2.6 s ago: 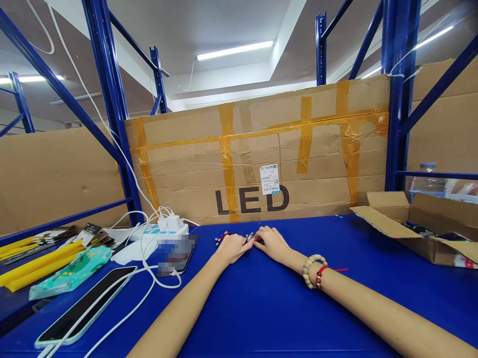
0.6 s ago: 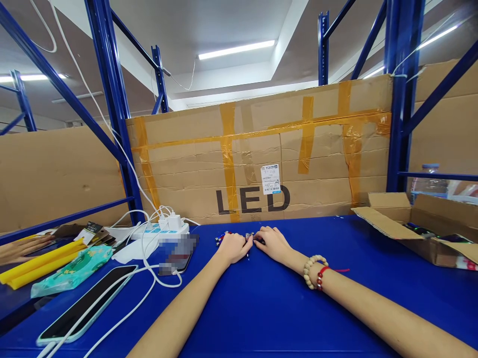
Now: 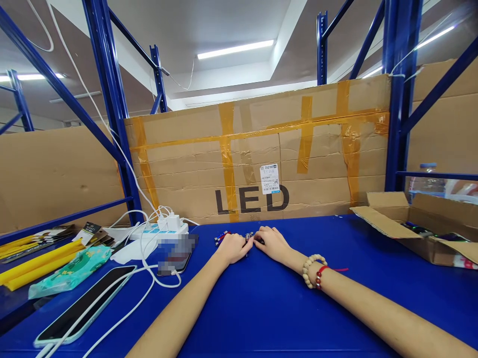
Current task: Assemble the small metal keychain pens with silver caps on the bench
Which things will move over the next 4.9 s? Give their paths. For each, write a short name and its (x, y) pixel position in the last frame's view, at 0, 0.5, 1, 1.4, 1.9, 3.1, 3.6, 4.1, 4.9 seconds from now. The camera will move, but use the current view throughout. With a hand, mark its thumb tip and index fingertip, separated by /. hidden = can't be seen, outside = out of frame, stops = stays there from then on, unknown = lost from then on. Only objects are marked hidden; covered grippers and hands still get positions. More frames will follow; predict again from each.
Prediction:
left hand: (253, 239)/(243, 248) (252, 239)/(243, 248) (253, 239)/(244, 246) (255, 239)/(252, 238) (250, 235)/(250, 229) (248, 234)/(246, 231) (247, 234)/(246, 231) (245, 230)/(241, 228) (245, 230)/(240, 229)
right hand: (255, 239)/(255, 242) (255, 238)/(255, 242) (254, 239)/(254, 242) (257, 236)/(254, 238) (254, 226)/(251, 226) (252, 229)/(249, 230) (251, 231)/(249, 232) (251, 236)/(248, 230) (250, 246)/(245, 240)

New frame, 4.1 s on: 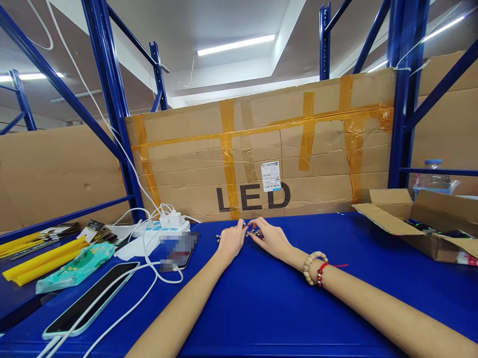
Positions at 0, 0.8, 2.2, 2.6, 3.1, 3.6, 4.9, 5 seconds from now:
right hand: (252, 233)/(249, 227) (251, 243)/(246, 237) (250, 244)/(247, 243) (249, 242)/(245, 242) (247, 245)/(243, 245) (248, 245)/(244, 245) (249, 244)/(249, 243) (249, 244)/(249, 243)

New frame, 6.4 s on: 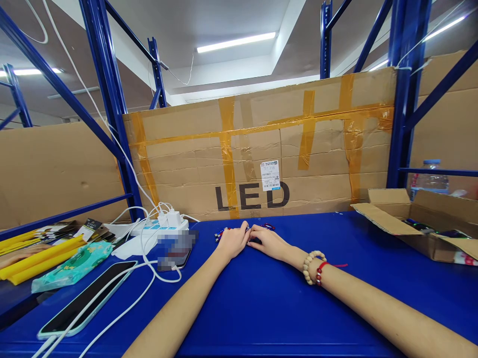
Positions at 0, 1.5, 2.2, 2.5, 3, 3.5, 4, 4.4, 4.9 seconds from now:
right hand: (248, 243)/(248, 244) (249, 243)/(246, 243) (249, 242)/(249, 243) (249, 242)/(248, 242) (250, 233)/(250, 235) (251, 225)/(249, 227) (249, 229)/(250, 230) (251, 235)/(253, 229) (257, 235)/(261, 232)

